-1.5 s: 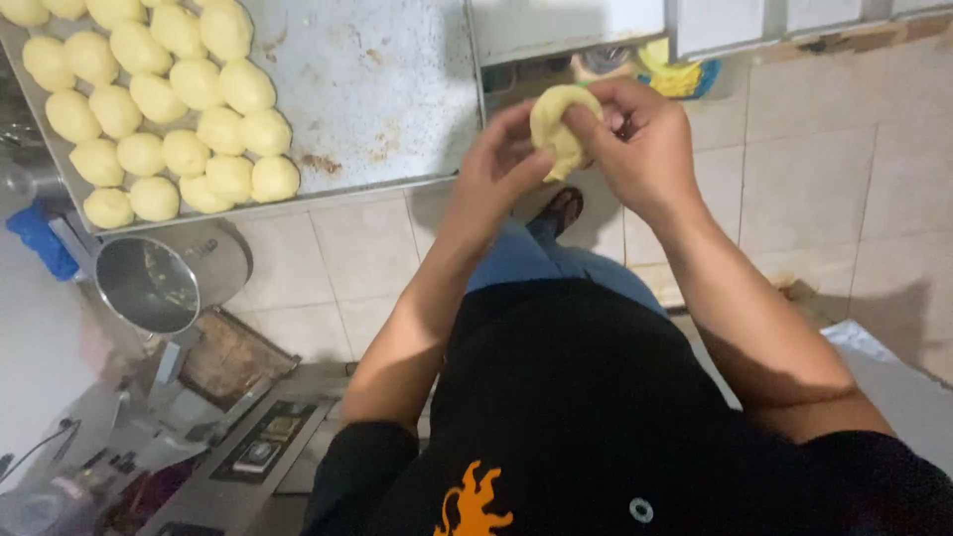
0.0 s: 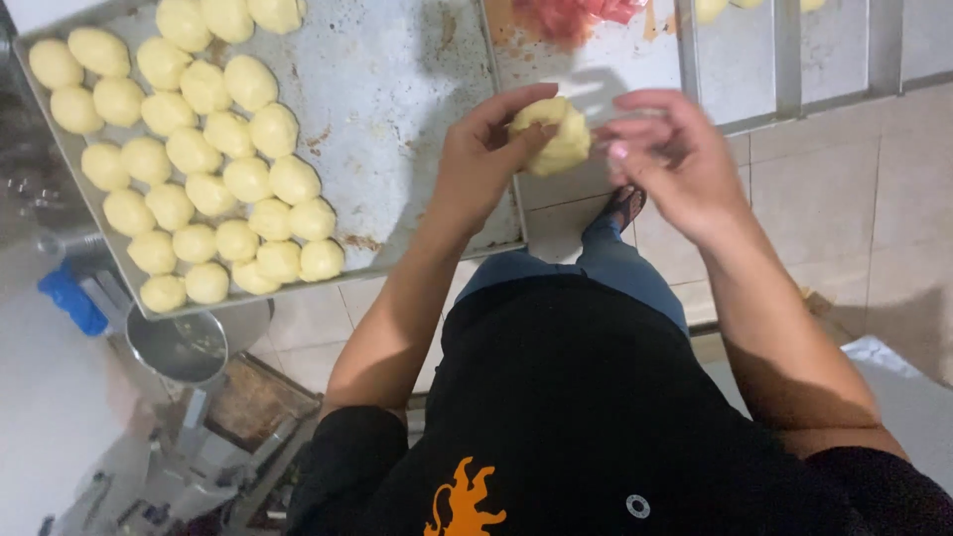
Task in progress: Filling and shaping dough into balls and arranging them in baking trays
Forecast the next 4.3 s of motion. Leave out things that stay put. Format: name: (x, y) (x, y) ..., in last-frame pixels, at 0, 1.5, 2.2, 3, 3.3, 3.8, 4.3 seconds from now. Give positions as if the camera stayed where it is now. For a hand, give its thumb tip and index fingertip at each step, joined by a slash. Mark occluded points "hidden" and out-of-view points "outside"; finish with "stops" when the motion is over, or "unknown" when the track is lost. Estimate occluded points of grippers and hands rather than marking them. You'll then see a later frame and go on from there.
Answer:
yellow dough piece: (551, 136) (608, 160) (628, 111) (571, 151) (569, 140) (596, 142) (571, 150)
left hand: (551, 128)/(553, 93) (602, 157)/(612, 130) (541, 151)/(513, 97) (605, 171)/(601, 158) (611, 156)/(596, 143) (624, 171)/(613, 143) (614, 155)/(611, 132)
right hand: (611, 145)/(614, 106) (607, 135)/(598, 122) (634, 102)/(636, 68) (578, 162)/(546, 102) (592, 164)/(540, 153) (610, 153)/(594, 141) (580, 184)/(588, 179)

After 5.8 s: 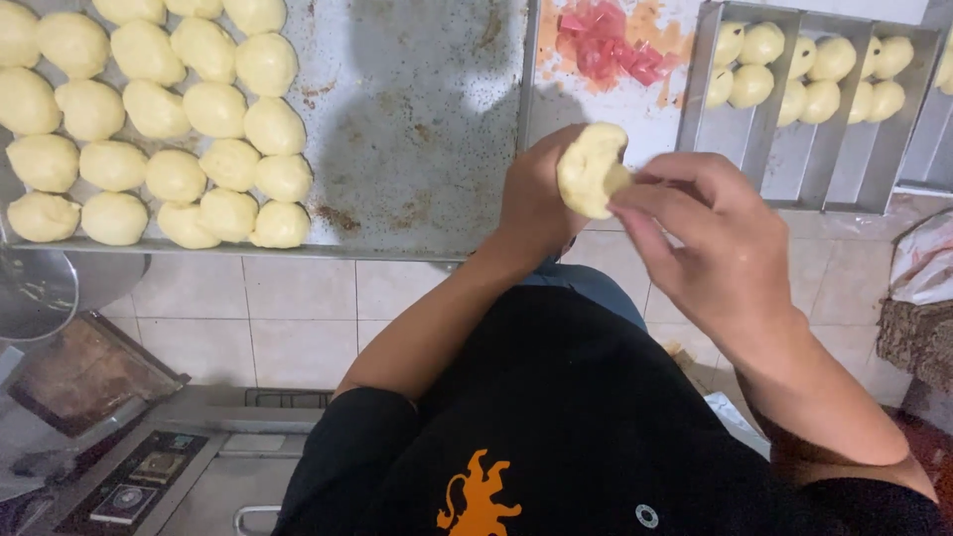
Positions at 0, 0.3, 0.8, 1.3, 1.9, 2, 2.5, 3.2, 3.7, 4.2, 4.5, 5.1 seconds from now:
yellow dough piece: (593, 170) (566, 156) (592, 184) (588, 187) (606, 206) (604, 208) (588, 196) (544, 158) (503, 123) (503, 134) (495, 137) (539, 109)
left hand: (627, 180)/(617, 151) (605, 146)/(599, 151) (620, 195)/(621, 164) (609, 212)/(604, 155) (620, 222)/(624, 198) (613, 218)/(617, 201) (599, 219)/(615, 180) (470, 104)/(521, 132) (503, 123)/(497, 94) (487, 141)/(491, 116) (485, 126)/(486, 110) (419, 92)/(467, 57)
right hand: (618, 204)/(622, 192) (600, 217)/(610, 197) (607, 204)/(616, 191) (685, 196)/(707, 213) (635, 235)/(619, 172) (626, 260)/(623, 164) (669, 166)/(660, 158) (551, 98)/(498, 103) (501, 87)/(505, 33) (509, 128)/(507, 104) (529, 129)/(501, 109) (552, 105)/(543, 77)

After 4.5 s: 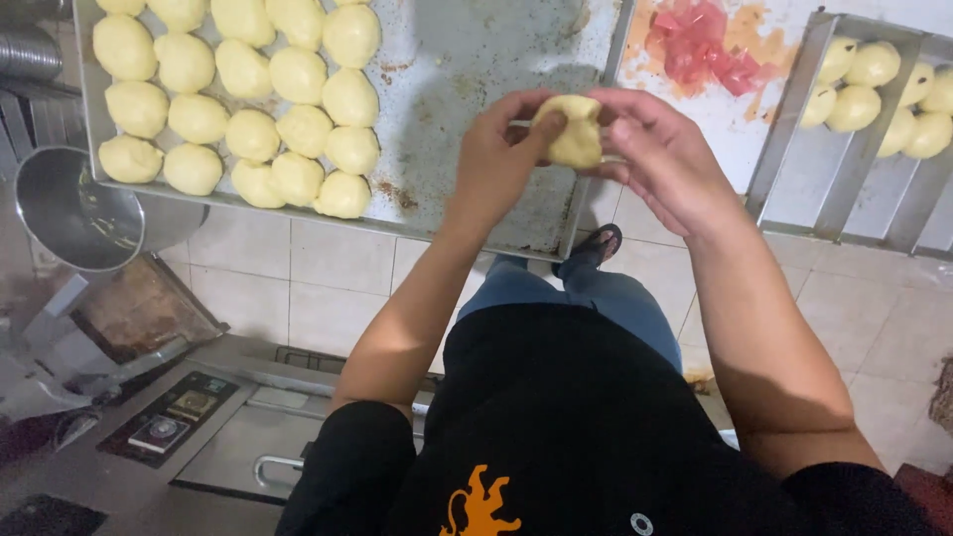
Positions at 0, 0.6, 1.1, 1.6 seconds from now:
yellow dough piece: (570, 131) (624, 107) (599, 123) (623, 166)
left hand: (561, 119)/(563, 102) (503, 76)/(554, 44) (639, 137)/(632, 84) (643, 184)/(656, 123)
right hand: (611, 127)/(581, 103) (639, 105)/(634, 74) (591, 117)/(604, 88) (617, 163)/(624, 157)

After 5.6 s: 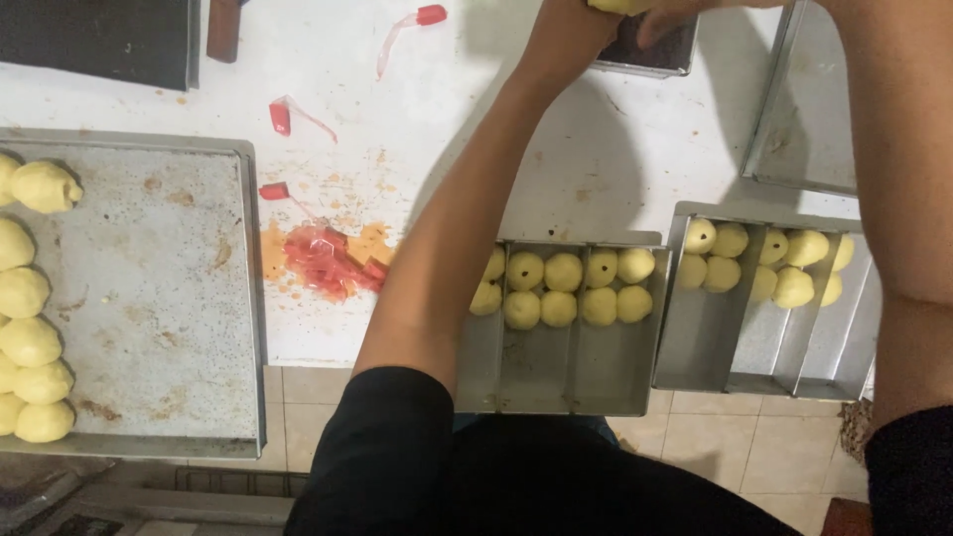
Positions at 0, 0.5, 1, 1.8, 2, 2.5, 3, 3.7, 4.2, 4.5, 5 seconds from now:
yellow dough piece: (618, 4) hidden hidden (557, 130) (563, 116) (570, 151) (441, 297) (332, 413) (299, 447) (326, 425) (296, 422)

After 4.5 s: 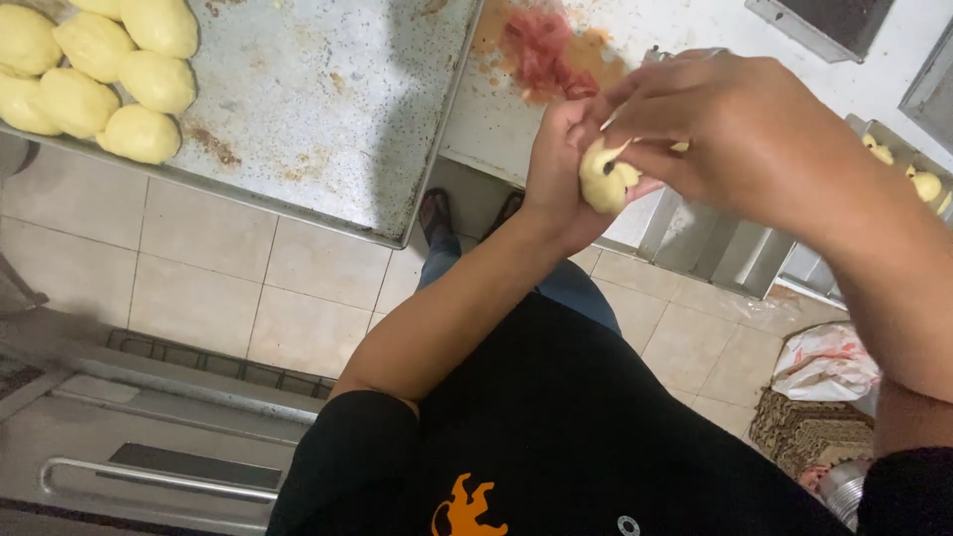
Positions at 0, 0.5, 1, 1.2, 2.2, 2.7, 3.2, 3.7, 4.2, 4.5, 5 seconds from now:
yellow dough piece: (606, 176) (587, 159) (597, 155) (584, 160) (583, 153) (579, 147) (607, 147) (563, 145) (566, 157) (571, 152) (570, 149)
left hand: (605, 105)/(642, 90) (586, 101)/(631, 61) (602, 90)/(659, 54) (599, 103)/(666, 76) (582, 100)/(640, 70) (578, 97)/(636, 60) (548, 73)/(636, 47) (562, 95)/(626, 62) (568, 95)/(629, 56) (574, 94)/(634, 57) (564, 89)/(626, 47)
right hand: (620, 152)/(605, 149) (619, 197)/(583, 149) (603, 156)/(600, 163) (633, 207)/(586, 159) (595, 204)/(574, 160) (614, 149)/(596, 120) (606, 149)/(607, 132) (608, 180)/(575, 138) (602, 149)/(576, 167) (621, 185)/(589, 151) (611, 131)/(589, 112)

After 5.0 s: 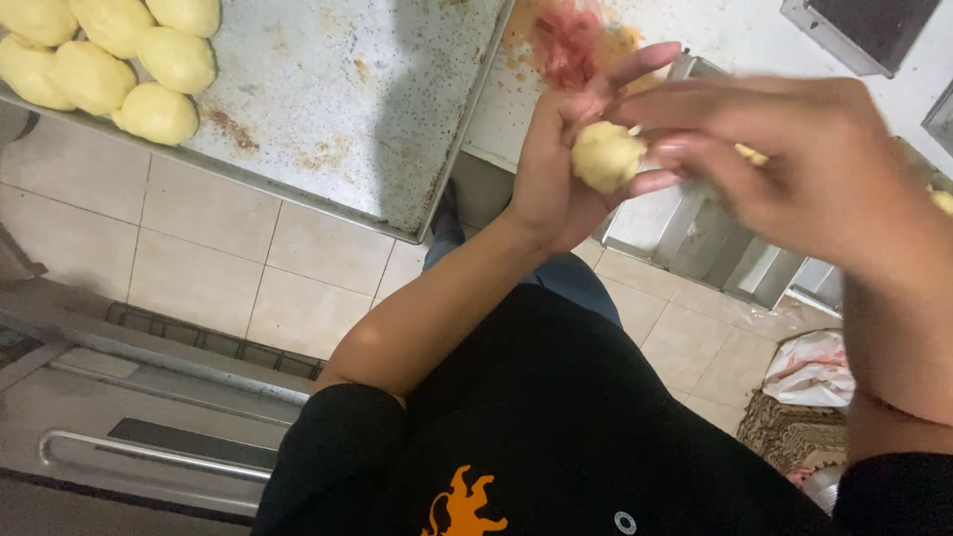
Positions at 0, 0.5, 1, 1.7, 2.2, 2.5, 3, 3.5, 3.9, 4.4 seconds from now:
yellow dough piece: (606, 156) (599, 164) (590, 165) (594, 154) (602, 156) (591, 150) (586, 143) (599, 146) (595, 131) (593, 138)
left hand: (602, 93)/(670, 52) (578, 100)/(641, 41) (568, 98)/(636, 34) (588, 89)/(652, 41) (604, 101)/(660, 87) (593, 90)/(658, 45) (589, 82)/(659, 33) (582, 76)/(661, 33) (578, 73)/(649, 25) (586, 85)/(655, 26)
right hand: (655, 143)/(633, 122) (616, 154)/(616, 140) (656, 179)/(625, 156) (651, 196)/(634, 149) (622, 149)/(628, 145) (667, 151)/(639, 114) (607, 156)/(599, 141) (618, 155)/(611, 128) (628, 166)/(627, 104) (613, 130)/(595, 121)

